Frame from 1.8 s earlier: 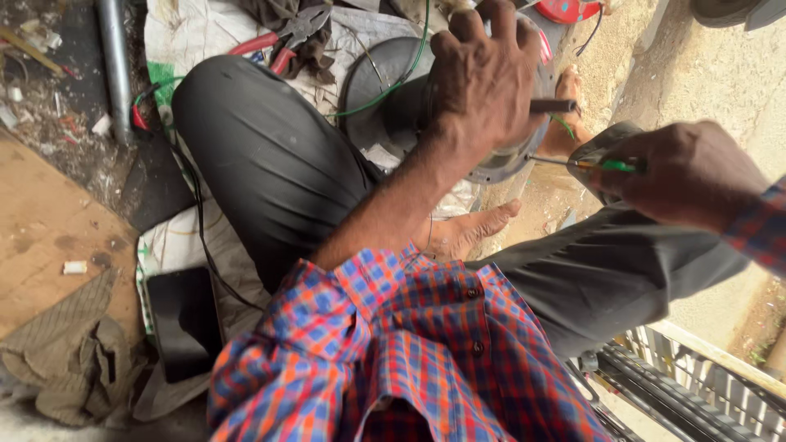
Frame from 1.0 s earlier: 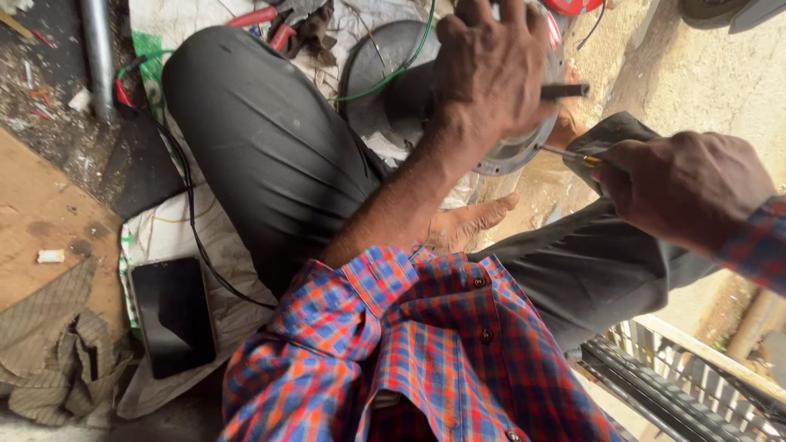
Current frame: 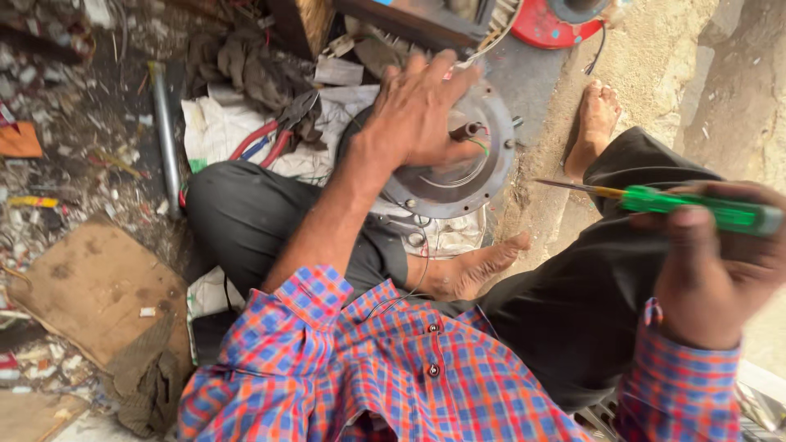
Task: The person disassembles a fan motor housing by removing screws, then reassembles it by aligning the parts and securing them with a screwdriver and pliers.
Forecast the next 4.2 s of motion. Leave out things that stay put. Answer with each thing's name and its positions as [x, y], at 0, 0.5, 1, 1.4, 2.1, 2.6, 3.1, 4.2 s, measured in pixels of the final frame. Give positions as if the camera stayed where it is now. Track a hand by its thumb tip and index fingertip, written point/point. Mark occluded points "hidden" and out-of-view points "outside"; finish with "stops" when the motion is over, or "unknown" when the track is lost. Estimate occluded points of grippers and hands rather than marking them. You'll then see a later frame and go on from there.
green-handled screwdriver: [657, 200] [568, 188] [563, 192] [565, 189] [545, 190] [547, 190] [535, 193] [574, 193]
round fan motor housing: [448, 147] [451, 132] [450, 133] [452, 132] [452, 132] [452, 130] [471, 133] [436, 143]
left hand: [477, 149]/[475, 53] [487, 126]/[459, 51] [487, 123]/[461, 54] [485, 124]/[459, 55] [486, 123]/[459, 53] [487, 120]/[460, 49] [500, 132]/[479, 63] [471, 136]/[447, 55]
right hand: [683, 206]/[715, 192] [574, 191]/[633, 148] [570, 195]/[621, 158] [569, 191]/[622, 160] [549, 194]/[585, 157] [554, 197]/[569, 172] [576, 203]/[569, 189] [583, 212]/[579, 181]

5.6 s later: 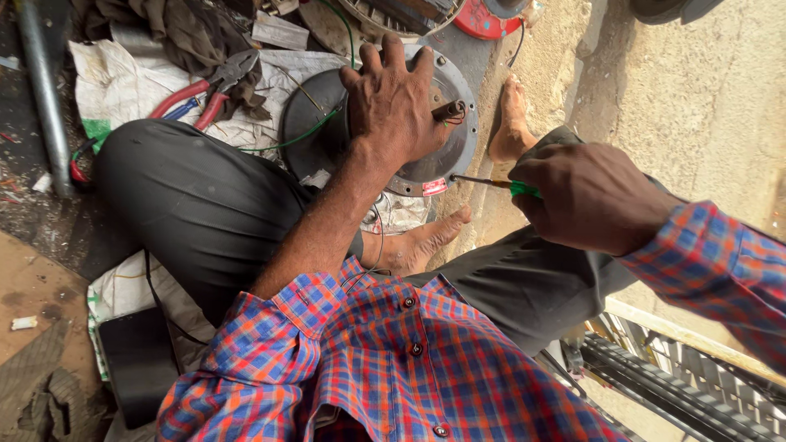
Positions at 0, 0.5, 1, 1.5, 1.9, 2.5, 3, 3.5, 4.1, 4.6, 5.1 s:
green-handled screwdriver: [513, 187] [505, 188] [497, 189] [495, 185] [499, 188] [533, 171] [392, 215] [414, 206] stops
round fan motor housing: [420, 123] [423, 120] [432, 124] [431, 122] [435, 126] [416, 128] [436, 116] [456, 113] [439, 121] stops
left hand: [452, 123]/[419, 49] [449, 116]/[416, 40] [467, 116]/[418, 49] [468, 110]/[417, 48] [467, 114]/[420, 55] [456, 132]/[418, 58] [456, 118]/[474, 82] [416, 113]/[414, 66] [313, 112]/[309, 94] [157, 81]/[144, 53] [154, 83]/[137, 53]
right hand: [521, 200]/[526, 194] [512, 227]/[518, 222] [515, 202]/[526, 190] [515, 200]/[506, 173] [522, 201]/[513, 180] [531, 187]/[534, 177] [399, 204]/[414, 190] [467, 151]/[522, 92] [472, 108]/[463, 99] [491, 118]/[491, 90] [467, 138]/[463, 135]

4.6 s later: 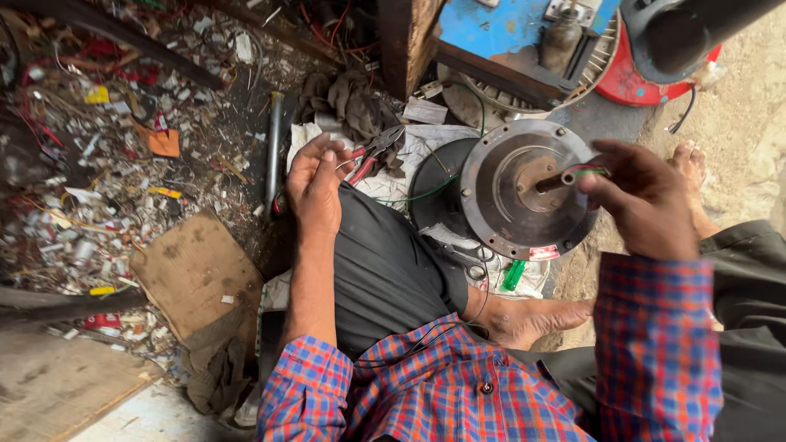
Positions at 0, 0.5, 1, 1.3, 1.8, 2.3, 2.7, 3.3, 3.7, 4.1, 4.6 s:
silver capacitor with bracket and wires: hidden hidden hidden [595, 195] [549, 137] [629, 126] [668, 149] [512, 287] [528, 297] [534, 299] [546, 239]
left hand: [329, 154]/[326, 138] [328, 155]/[324, 138] [282, 146]/[294, 136] [328, 110]/[337, 110] [416, 143]/[416, 133] [429, 132]/[425, 130] [411, 119]/[409, 116] [496, 292]/[497, 284] [514, 293]/[512, 283] [520, 292]/[514, 284] [514, 238]/[525, 215]
right hand: [594, 181]/[599, 154] [598, 198]/[596, 195] [589, 199]/[595, 194] [585, 171]/[594, 163] [532, 142]/[558, 128] [626, 137]/[630, 128] [667, 157]/[670, 137] [502, 300]/[508, 278] [536, 299]/[533, 279] [533, 305]/[544, 280] [540, 251]/[561, 226]

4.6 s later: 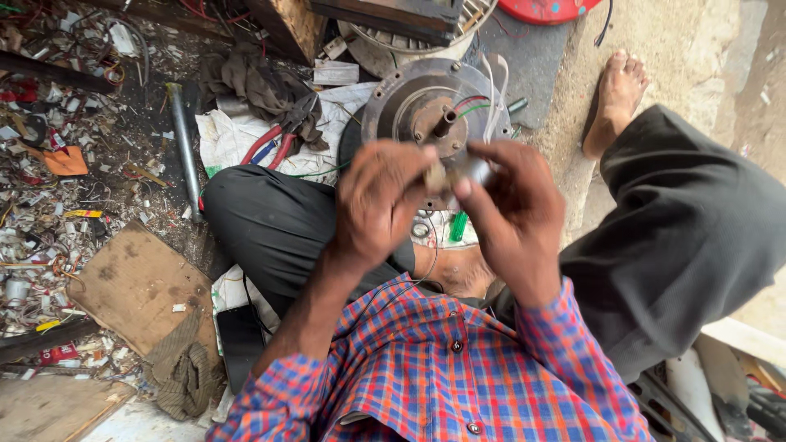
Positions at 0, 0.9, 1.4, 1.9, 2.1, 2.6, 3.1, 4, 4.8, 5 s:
silver capacitor with bracket and wires: [464, 177] [455, 138] [457, 134] [463, 131] [465, 134] [441, 130] [458, 139] [468, 131] [455, 137] [451, 135]
blue-handled screwdriver: [265, 151] [265, 151] [265, 151] [265, 151] [265, 151] [265, 151] hidden hidden [321, 198] [369, 194]
left hand: [430, 183]/[431, 154] [430, 137]/[419, 101] [435, 132]/[419, 128] [431, 133]/[425, 127] [434, 137]/[428, 129] [416, 137]/[408, 119] [285, 144]/[267, 150] [294, 147]/[269, 146] [298, 209]/[303, 191] [343, 214]/[352, 191]
right hand: [462, 192]/[479, 158] [456, 145]/[474, 114] [441, 162]/[477, 108] [447, 163]/[481, 109] [449, 158]/[484, 105] [487, 146]/[509, 119] [432, 166]/[478, 105] [444, 155]/[490, 105] [429, 156]/[473, 105] [426, 156]/[469, 105]

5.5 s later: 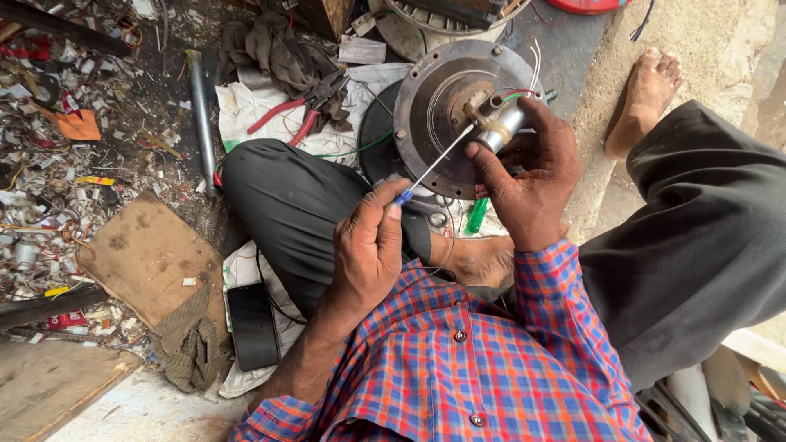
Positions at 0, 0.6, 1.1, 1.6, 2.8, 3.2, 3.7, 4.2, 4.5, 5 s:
blue-handled screwdriver: [415, 184] [417, 183] [416, 183] [410, 177] [422, 161] [423, 166] [431, 152] [437, 153] [435, 159] [453, 144]
left hand: [396, 204]/[404, 182] [399, 202]/[406, 181] [404, 202]/[405, 180] [394, 194]/[398, 176] [404, 179]/[408, 159] [417, 173]/[423, 159] [421, 173]/[420, 161] [426, 178]/[427, 155] [425, 170]/[426, 152] [428, 175]/[441, 144]
right hand: [470, 149]/[520, 98] [471, 145]/[522, 96] [471, 144]/[521, 95] [473, 143]/[522, 94] [476, 141]/[526, 95] [476, 144]/[505, 99] [476, 142]/[501, 96] [474, 140]/[502, 96] [475, 140]/[504, 95] [476, 141]/[508, 98]

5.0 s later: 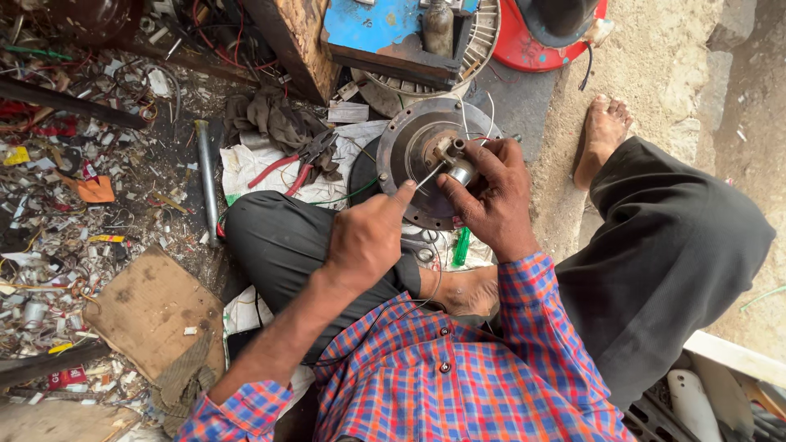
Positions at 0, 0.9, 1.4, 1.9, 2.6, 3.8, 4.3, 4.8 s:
blue-handled screwdriver: [420, 184] [412, 194] [411, 191] [412, 196] [415, 181] [390, 200] [398, 204] [405, 206]
left hand: [402, 212]/[411, 185] [399, 212]/[404, 193] [393, 208]/[401, 199] [403, 217]/[412, 195] [396, 210]/[403, 181] [385, 192]/[386, 184] [400, 198]/[401, 183] [404, 211]/[408, 185]

